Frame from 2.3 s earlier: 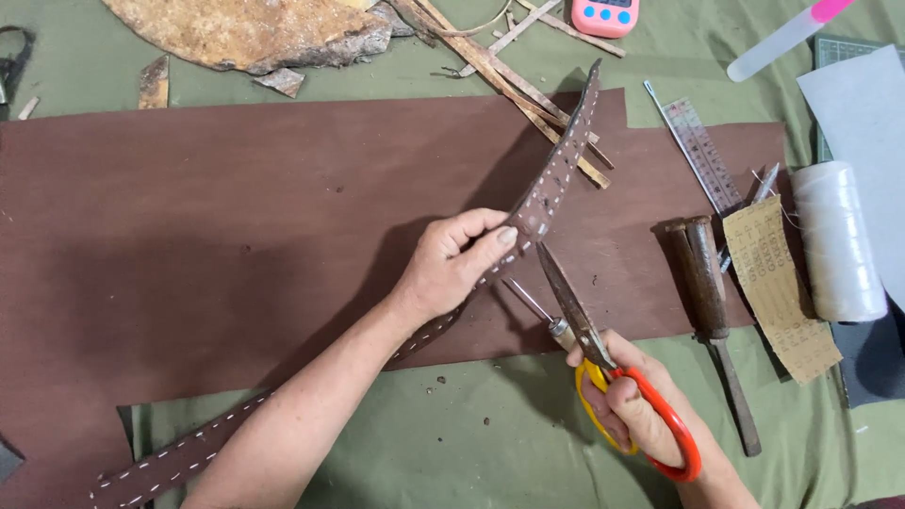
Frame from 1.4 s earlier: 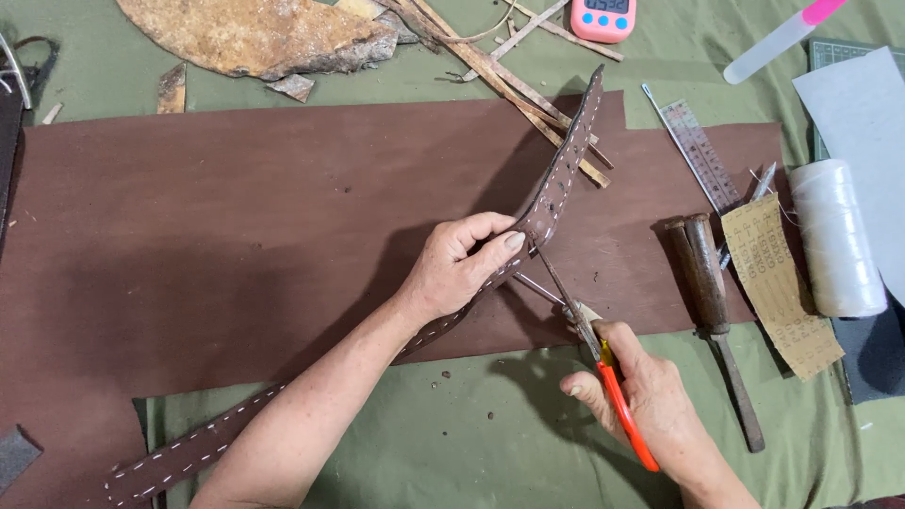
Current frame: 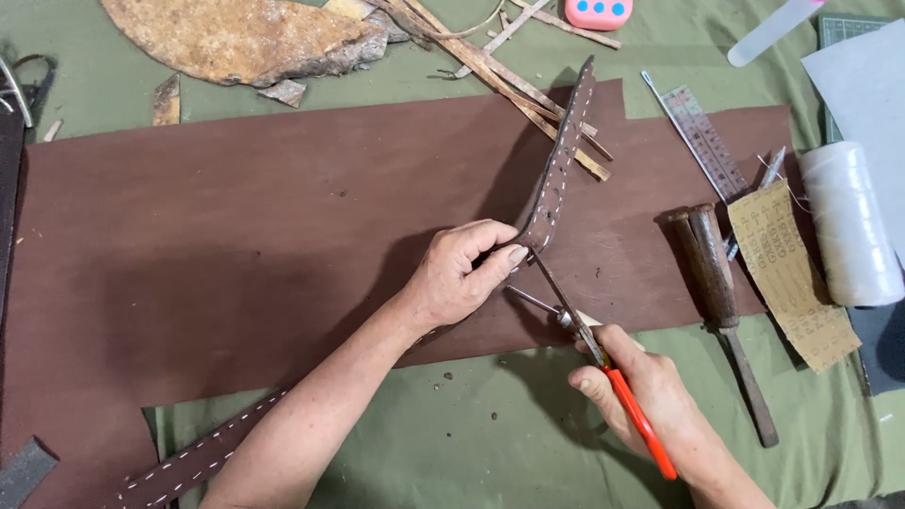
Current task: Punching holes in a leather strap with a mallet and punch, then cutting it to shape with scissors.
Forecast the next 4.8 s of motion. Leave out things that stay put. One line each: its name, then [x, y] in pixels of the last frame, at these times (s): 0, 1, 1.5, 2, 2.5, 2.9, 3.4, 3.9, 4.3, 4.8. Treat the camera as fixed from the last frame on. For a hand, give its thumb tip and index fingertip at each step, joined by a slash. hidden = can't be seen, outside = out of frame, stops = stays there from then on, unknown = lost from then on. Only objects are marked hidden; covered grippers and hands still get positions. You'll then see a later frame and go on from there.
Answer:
brown leather strap with white stitching: [436, 331] [439, 330] [418, 332] [415, 332] [412, 327] [399, 310] [408, 321] [413, 324] stops
scissors with red and yellow handles: [604, 362] [612, 355] [600, 364] [596, 366] [593, 361] [593, 358] [588, 352] [590, 354] [592, 357] [591, 364]
left hand: [521, 248]/[514, 260] [519, 248]/[528, 234] [511, 259]/[518, 256] [509, 264]/[504, 265] [505, 262]/[514, 258] [477, 226]/[485, 227] [497, 245]/[509, 237] [503, 251]/[513, 246] [506, 257]/[509, 261] [504, 264]/[505, 273]
right hand: [576, 371]/[587, 361] [575, 362]/[585, 360] [572, 372]/[576, 363] [564, 370]/[589, 372] [564, 369]/[570, 380] [600, 384]/[566, 368] [621, 359]/[551, 366] [606, 349]/[556, 368] [594, 368]/[564, 372] [569, 373]/[566, 379]

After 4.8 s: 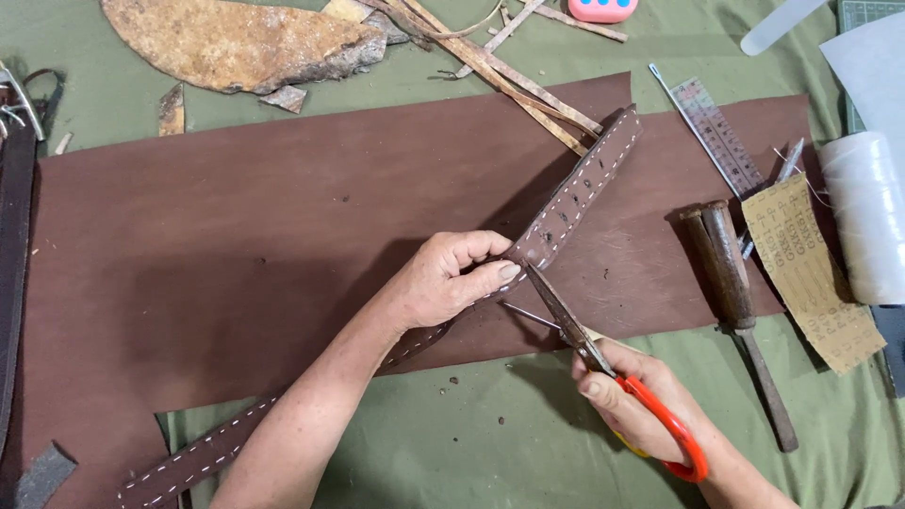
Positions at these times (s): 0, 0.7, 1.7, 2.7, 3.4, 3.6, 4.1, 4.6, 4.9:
brown leather strap with white stitching: [421, 338] [413, 335] [405, 338] [395, 334] [396, 335] [368, 312] [404, 335] [409, 328] [409, 327]
scissors with red and yellow handles: [605, 370] [602, 369] [593, 372] [586, 384] [580, 393] [576, 397] [599, 388] [598, 372] [597, 371]
left hand: [513, 270]/[514, 279] [510, 274]/[535, 239] [503, 272]/[523, 258] [496, 289]/[512, 265] [493, 293]/[511, 284] [474, 293]/[487, 290] [500, 271]/[521, 224] [505, 272]/[505, 243] [502, 270]/[505, 241]
right hand: [582, 381]/[579, 386] [577, 376]/[589, 393] [573, 382]/[571, 397] [561, 392]/[556, 401] [551, 404]/[573, 418] [550, 408]/[565, 420] [600, 393]/[569, 394] [610, 377]/[568, 384] [609, 377]/[566, 385]

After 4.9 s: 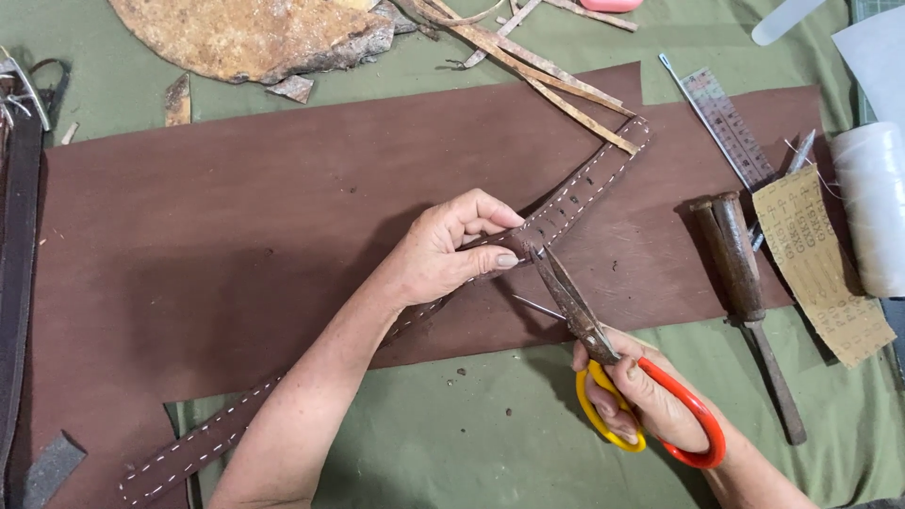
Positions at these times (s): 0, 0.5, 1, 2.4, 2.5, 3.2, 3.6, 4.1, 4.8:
left hand: [512, 256]/[515, 227] [511, 257]/[514, 228] [510, 265]/[518, 240] [526, 259]/[527, 238] [527, 261]/[526, 237] [526, 258]/[530, 237] [524, 261]/[527, 243] [523, 258]/[523, 269] [529, 265]/[531, 274]
right hand: [620, 361]/[575, 371] [621, 365]/[578, 375] [607, 373]/[575, 382] [614, 379]/[580, 374] [616, 382]/[581, 373] [614, 382]/[583, 373] [608, 376]/[583, 371] [607, 374]/[583, 377] [585, 374]/[602, 393]

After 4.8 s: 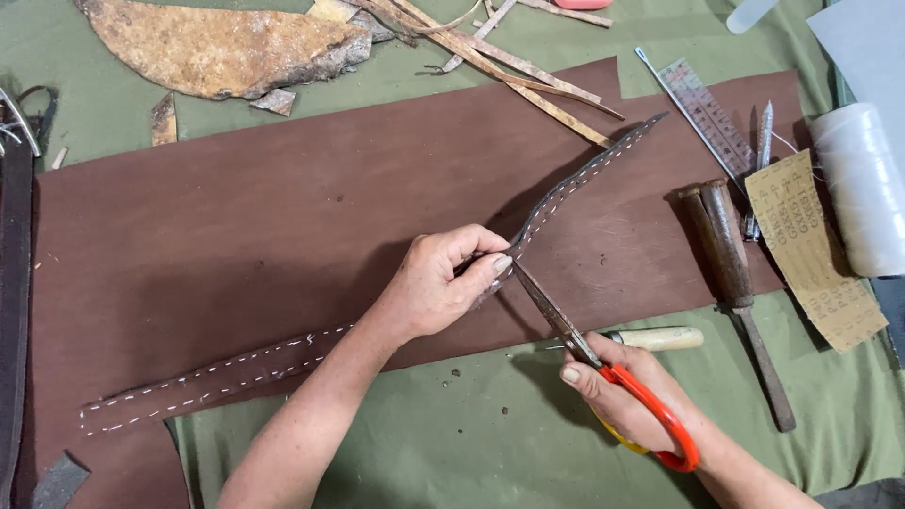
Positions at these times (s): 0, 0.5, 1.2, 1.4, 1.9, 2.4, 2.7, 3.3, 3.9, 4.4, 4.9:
brown leather strap with white stitching: [407, 318] [412, 350] [384, 372] [422, 349] [411, 346] [408, 347] [406, 348] [389, 320] [394, 332] [412, 347] [400, 349]
scissors with red and yellow handles: [593, 363] [597, 370] [603, 358] [631, 366] [600, 359] [597, 360] [595, 359] [595, 359] [601, 361] stops
left hand: [500, 262]/[502, 270] [503, 253]/[507, 265] [562, 341]/[576, 325] [518, 271]/[519, 223] [508, 262]/[510, 226] [505, 260]/[507, 223] [505, 260]/[506, 225] [502, 265]/[506, 230] [505, 270]/[512, 232] [510, 270]/[513, 237] [501, 269]/[508, 260]
right hand: [564, 367]/[583, 385] [568, 375]/[581, 387] [581, 370]/[578, 363] [631, 399]/[595, 362] [615, 371]/[562, 368] [609, 371]/[558, 374] [610, 369]/[559, 368] [589, 374]/[569, 369] [597, 380]/[578, 364] [593, 380]/[580, 364] [624, 385]/[565, 384]

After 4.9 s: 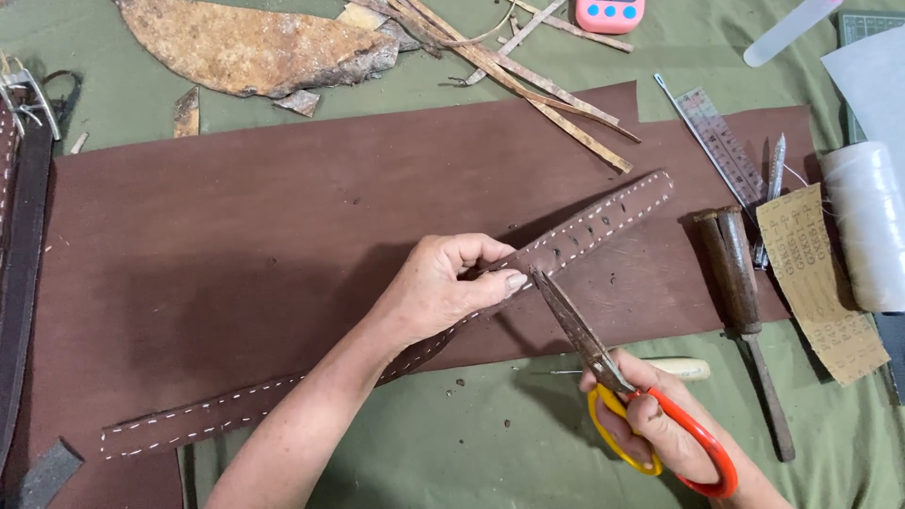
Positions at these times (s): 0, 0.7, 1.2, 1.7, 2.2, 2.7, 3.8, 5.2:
brown leather strap with white stitching: [417, 353] [419, 352] [421, 356] [426, 343] [437, 345] [436, 370] [430, 356] [382, 361]
scissors with red and yellow handles: [618, 383] [619, 382] [619, 385] [620, 395] [615, 385] [622, 386] [628, 398] [608, 389]
left hand: [521, 280]/[528, 272] [520, 277]/[533, 272] [524, 279]/[542, 271] [530, 288]/[529, 296] [534, 291]/[525, 300] [538, 301]/[533, 300] [544, 320]/[526, 313] [529, 315]/[511, 319]
right hand: [643, 403]/[579, 399] [648, 395]/[583, 399] [632, 400]/[581, 394] [592, 421]/[612, 394] [574, 398]/[609, 358] [597, 382]/[612, 367] [604, 388]/[610, 381] [588, 378]/[598, 373]

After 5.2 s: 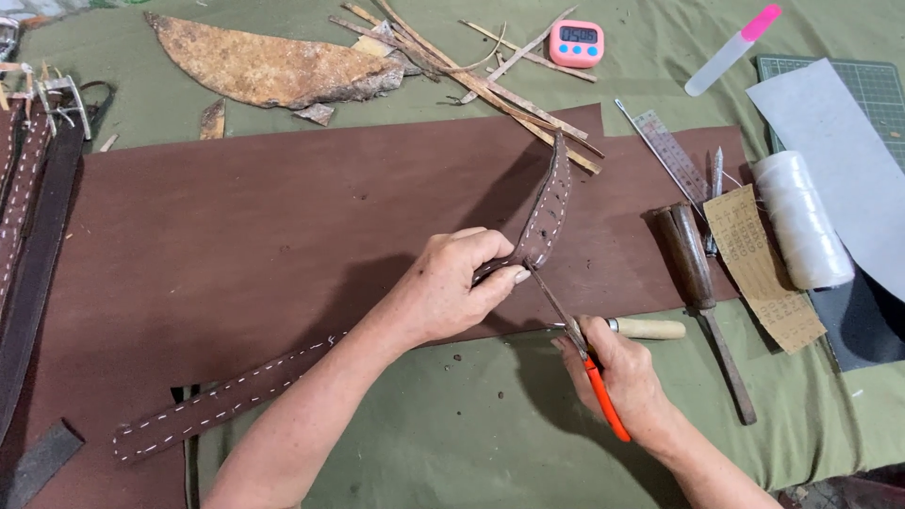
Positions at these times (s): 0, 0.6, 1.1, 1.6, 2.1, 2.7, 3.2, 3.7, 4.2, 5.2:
brown leather strap with white stitching: [389, 314] [391, 309] [391, 313] [371, 327] [357, 320] [368, 323] [371, 320] [375, 319] stops
scissors with red and yellow handles: [584, 355] [578, 334] [569, 334] [558, 337] [561, 325] [598, 345] [571, 344] [574, 345] [578, 351] [580, 356]
left hand: [515, 273]/[500, 277] [543, 299]/[537, 273] [549, 276]/[564, 288] [535, 277]/[554, 295] [488, 246]/[488, 228] [486, 255]/[492, 232] [484, 262]/[489, 240] [484, 268]/[490, 244] [489, 262]/[495, 244] [487, 276]/[496, 260]
right hand: [567, 346]/[575, 341] [566, 340]/[575, 334] [570, 342]/[562, 290] [551, 342]/[556, 325] [540, 338]/[547, 315] [584, 361]/[560, 337] [575, 355]/[536, 356] [578, 358]/[540, 358] [568, 367]/[544, 359] [581, 377]/[546, 368]

